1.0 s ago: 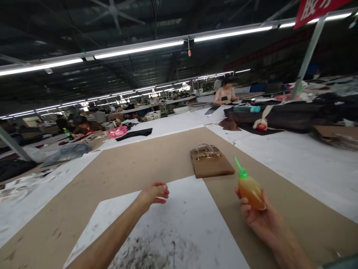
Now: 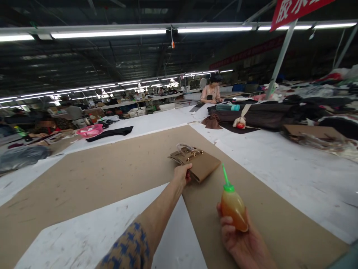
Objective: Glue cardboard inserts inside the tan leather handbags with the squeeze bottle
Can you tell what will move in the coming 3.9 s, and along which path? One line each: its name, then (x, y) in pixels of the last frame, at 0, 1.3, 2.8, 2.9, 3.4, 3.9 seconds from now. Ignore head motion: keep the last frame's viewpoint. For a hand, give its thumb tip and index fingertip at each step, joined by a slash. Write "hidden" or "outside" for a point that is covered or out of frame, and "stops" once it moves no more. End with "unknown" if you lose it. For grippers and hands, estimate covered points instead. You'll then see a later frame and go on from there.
glue squeeze bottle with green nozzle: (233, 208) (203, 233) outside (6, 235) (72, 196) (71, 188)
tan leather handbag: (197, 164) outside outside outside outside outside
right hand: (239, 211)/(225, 202) (190, 241)/(182, 211) outside (11, 222)/(12, 219) (87, 187)/(55, 193) (90, 177)/(59, 186)

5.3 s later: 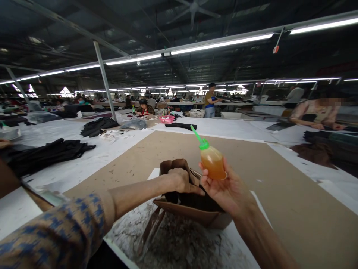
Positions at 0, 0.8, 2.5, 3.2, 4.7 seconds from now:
glue squeeze bottle with green nozzle: (213, 163) (224, 159) (230, 202) (222, 210) (235, 240)
tan leather handbag: (190, 203) (192, 202) (150, 216) (150, 217) (151, 229)
left hand: (204, 195)/(185, 187) (187, 185)/(192, 186) (172, 187)/(172, 182) (173, 188)/(172, 183) (176, 200)/(173, 194)
right hand: (220, 160)/(208, 158) (233, 159)/(220, 154) (236, 216)/(236, 189) (245, 225)/(222, 201) (249, 255)/(238, 225)

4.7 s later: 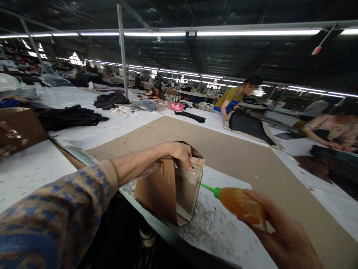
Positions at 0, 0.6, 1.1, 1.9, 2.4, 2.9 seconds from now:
glue squeeze bottle with green nozzle: (241, 205) (235, 231) (234, 234) (223, 208) (219, 203) (218, 208)
tan leather handbag: (168, 188) (168, 192) (169, 193) (164, 177) (163, 180) (161, 183)
left hand: (191, 172)/(187, 168) (188, 177)/(195, 170) (184, 179)/(188, 174) (180, 181)/(187, 173) unknown
right hand: (250, 215)/(246, 195) (244, 242)/(236, 217) (237, 240)/(235, 219) (223, 210)/(226, 200) (219, 205)/(222, 197) (221, 207)/(220, 201)

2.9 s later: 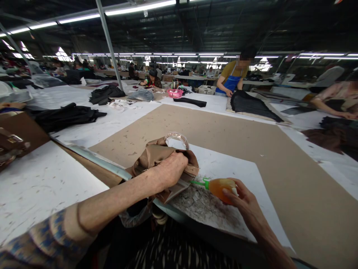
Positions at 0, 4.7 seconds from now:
glue squeeze bottle with green nozzle: (223, 189) (216, 199)
right hand: (225, 188)/(224, 182) (216, 202)/(222, 192)

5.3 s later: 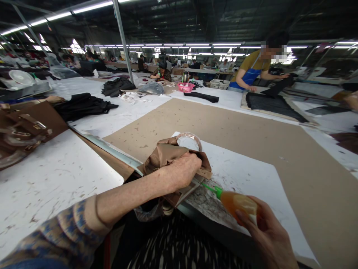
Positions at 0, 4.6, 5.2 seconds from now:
tan leather handbag: (173, 170) hidden (200, 169)

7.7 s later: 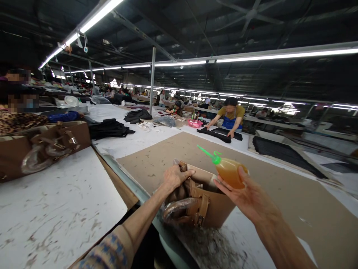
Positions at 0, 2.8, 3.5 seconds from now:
glue squeeze bottle with green nozzle: (230, 173) hidden (275, 216)
tan leather handbag: (201, 200) (184, 225) (181, 227)
left hand: (192, 171)/(181, 173) (205, 184)/(207, 187) (203, 190)/(204, 190)

